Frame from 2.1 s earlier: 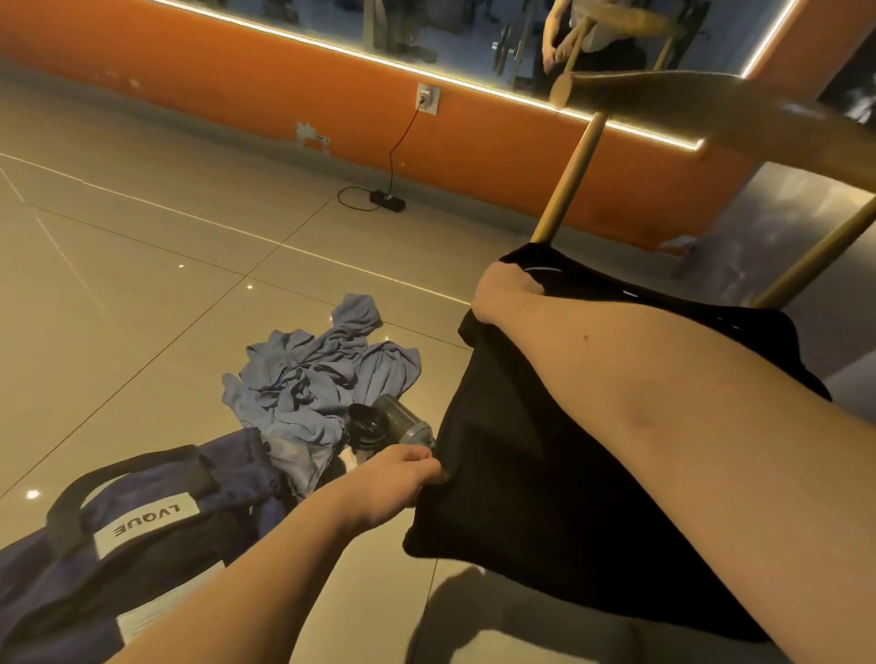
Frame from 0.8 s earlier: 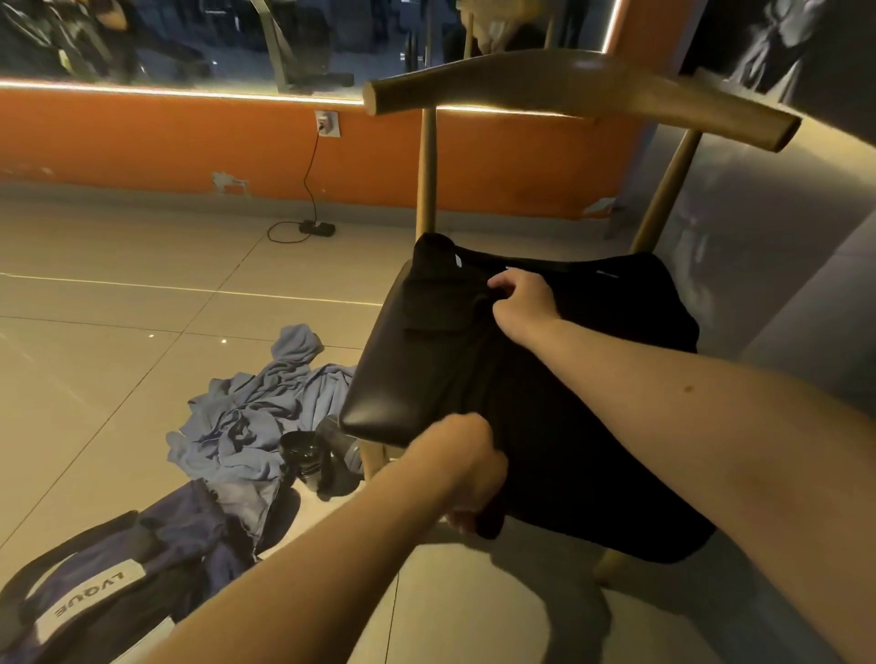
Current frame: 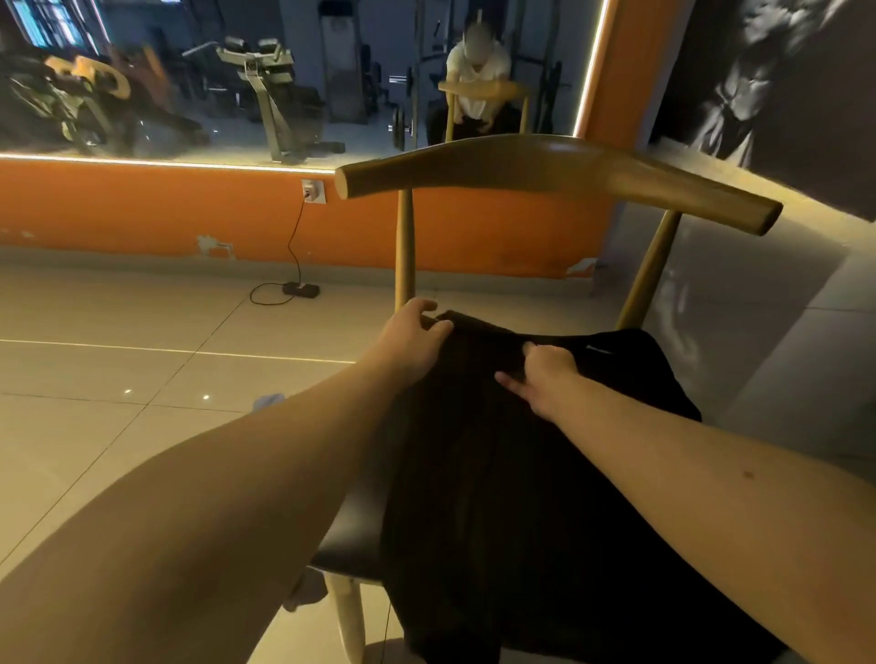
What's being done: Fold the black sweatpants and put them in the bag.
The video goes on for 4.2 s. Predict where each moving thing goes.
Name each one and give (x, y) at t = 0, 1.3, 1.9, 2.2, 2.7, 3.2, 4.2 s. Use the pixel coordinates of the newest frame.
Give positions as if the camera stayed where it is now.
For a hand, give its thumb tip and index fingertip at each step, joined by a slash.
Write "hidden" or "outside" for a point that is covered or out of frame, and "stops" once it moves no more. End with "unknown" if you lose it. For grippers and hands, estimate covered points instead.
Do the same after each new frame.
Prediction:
black sweatpants: (534, 486) (524, 456) (524, 465) (525, 478) (572, 500) (577, 521) (569, 539)
left hand: (447, 325)/(436, 307) (427, 319)/(422, 327) (412, 323)/(402, 330) (420, 363)/(403, 362) (406, 557)/(399, 563) (409, 598)/(398, 593) outside/(400, 640)
right hand: (525, 347)/(520, 344) (492, 306)/(499, 316) (510, 329)/(520, 320) (508, 353)/(509, 333) (509, 560)/(509, 547) (469, 624)/(488, 608) outside

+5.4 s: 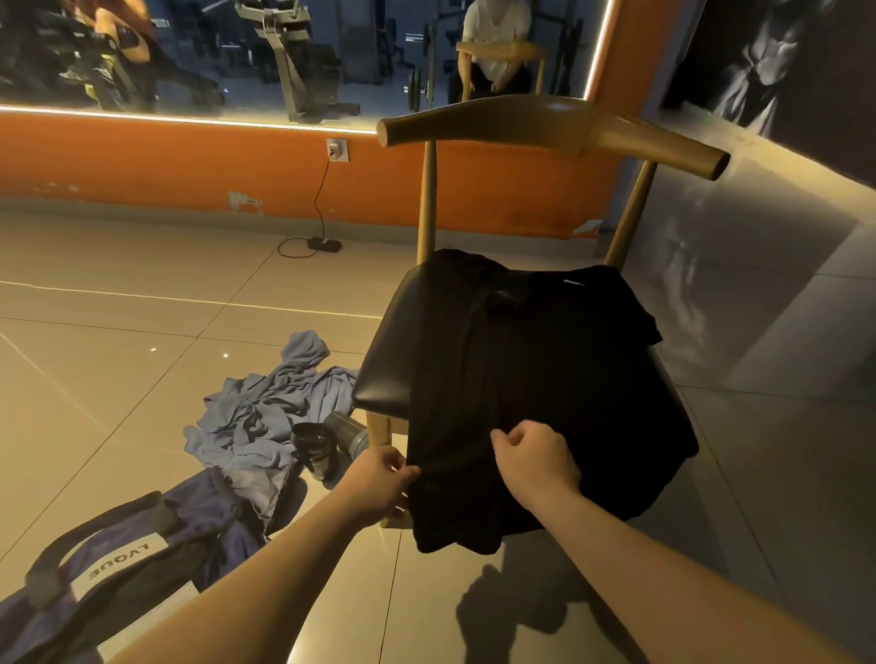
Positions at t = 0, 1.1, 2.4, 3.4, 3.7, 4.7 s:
black sweatpants: (537, 390) (539, 396) (537, 402) (543, 382) (564, 391) (562, 386)
left hand: (412, 467)/(410, 470) (447, 502)/(434, 491) (422, 549)/(427, 560) (568, 436)/(563, 416) (676, 481)/(656, 456) (703, 484)/(701, 466)
right hand: (499, 429)/(504, 448) (477, 525)/(485, 515) (486, 542)/(485, 533) (645, 472)/(666, 461) (674, 467)/(672, 472) (645, 339)/(651, 345)

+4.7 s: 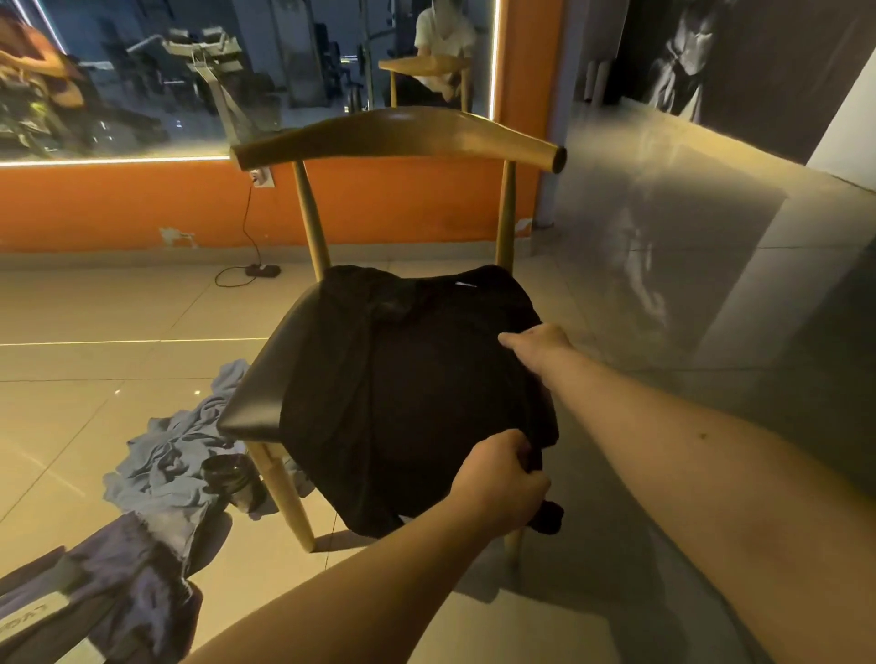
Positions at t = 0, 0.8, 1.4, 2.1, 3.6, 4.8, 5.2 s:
black sweatpants: (418, 390) (370, 400) (372, 399) (349, 372) (386, 387) (396, 366) (386, 363)
left hand: (542, 473)/(540, 455) (414, 464)/(416, 483) (372, 480)/(374, 485) (406, 399)/(412, 381) (381, 330)/(383, 299) (372, 293)/(388, 285) (367, 269)/(360, 272)
right hand: (499, 334)/(514, 339) (417, 302)/(415, 269) (396, 330)/(389, 330) (472, 487)/(464, 500) (447, 333)/(444, 330) (455, 257)/(454, 261) (429, 250)/(424, 246)

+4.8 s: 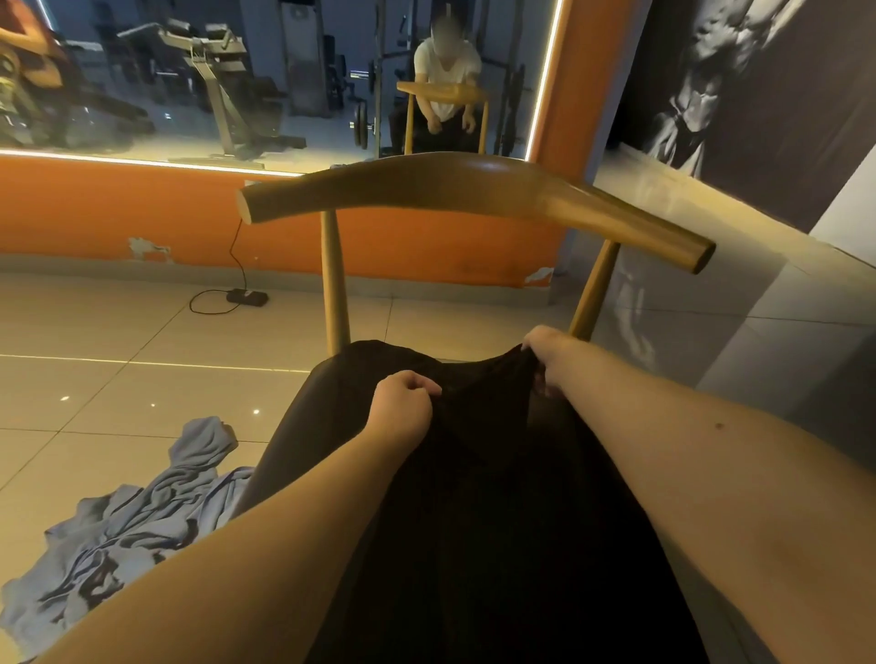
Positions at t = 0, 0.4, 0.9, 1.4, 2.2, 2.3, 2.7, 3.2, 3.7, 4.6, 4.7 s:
black sweatpants: (445, 513) (426, 501) (442, 492) (430, 495) (427, 511) (430, 513) (427, 589) (427, 578) (421, 656) outside outside
left hand: (418, 404)/(440, 395) (410, 367)/(395, 362) (416, 365)/(420, 367) (386, 371)/(378, 369) (408, 395)/(398, 361) (394, 408)/(384, 371) (310, 614)/(298, 582) outside outside outside outside
right hand: (524, 354)/(521, 358) (487, 338)/(480, 331) (503, 358)/(506, 350) (488, 364)/(504, 349) (464, 374)/(478, 355) (478, 379)/(487, 364) (551, 591)/(549, 568) outside outside outside outside

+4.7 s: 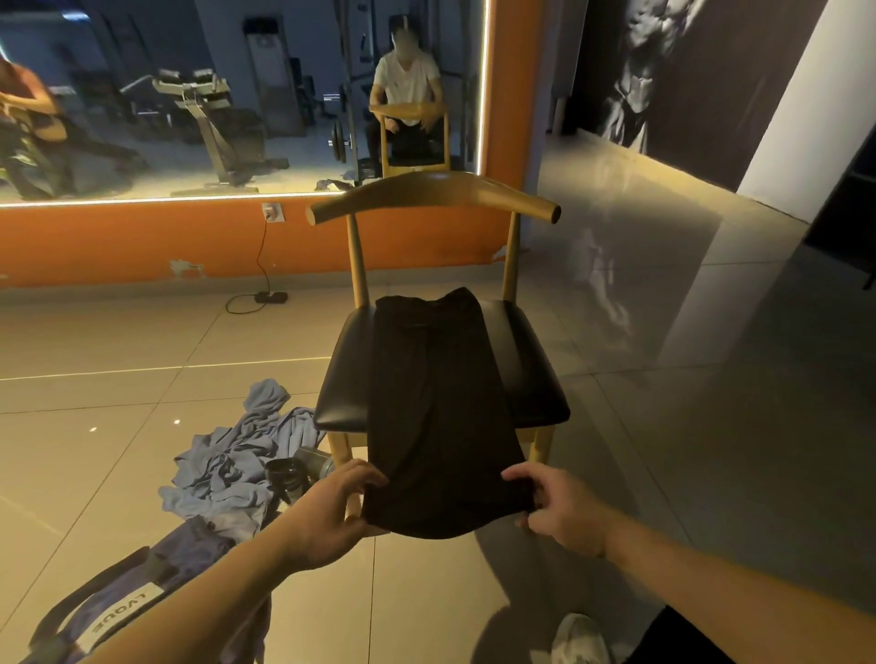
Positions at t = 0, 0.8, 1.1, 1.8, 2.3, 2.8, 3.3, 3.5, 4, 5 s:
black sweatpants: (438, 411) (431, 352) (431, 353) (428, 364) (431, 374) (430, 370) (433, 361) (439, 378) (437, 383) (438, 386)
left hand: (366, 517)/(391, 483) (388, 348)/(397, 357) (383, 332)/(390, 337) (382, 348)/(374, 347) (394, 301)/(378, 308) (396, 297)/(387, 296) (390, 330)/(386, 311) (390, 372)/(394, 360) (377, 419)/(377, 407) (441, 378)/(428, 353)
right hand: (521, 521)/(499, 481) (491, 335)/(484, 350) (479, 321)/(471, 331) (474, 346)/(484, 339) (458, 301)/(475, 298) (458, 294)/(464, 287) (471, 308)/(477, 291) (479, 357)/(476, 347) (509, 416)/(506, 405) (447, 368)/(456, 345)

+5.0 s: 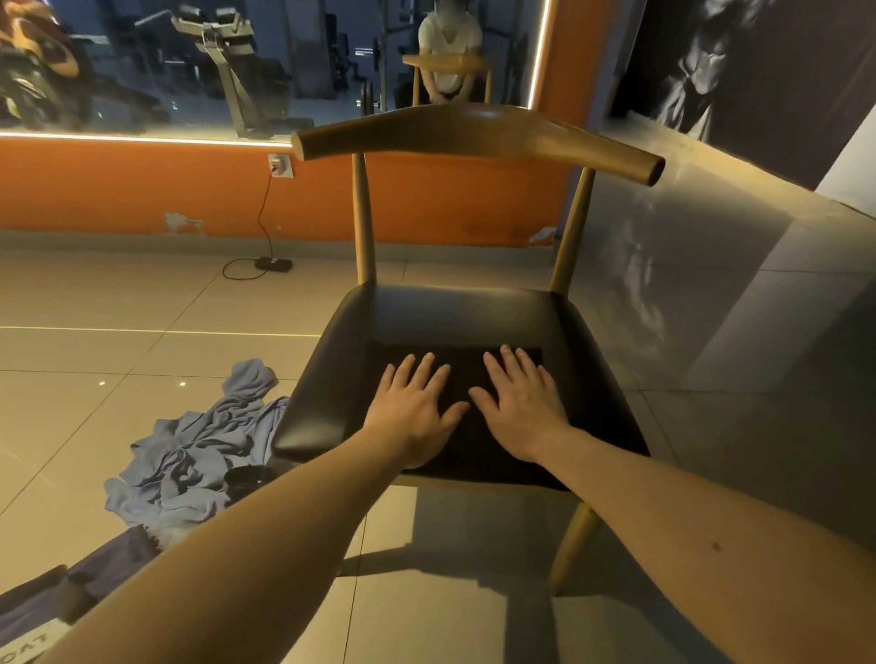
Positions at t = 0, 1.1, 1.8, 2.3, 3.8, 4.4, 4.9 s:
black sweatpants: (458, 408) (458, 417) (154, 566) outside outside outside outside
navy duffel bag: (75, 596) (75, 596) (75, 596) (75, 596) outside outside outside
left hand: (464, 399)/(447, 358) (389, 389)/(372, 398) (76, 543)/(61, 562) outside outside outside outside
right hand: (474, 383)/(488, 349) (516, 387)/(525, 354) (198, 515)/(212, 471) outside/(39, 610) outside outside (49, 637)/(63, 616)

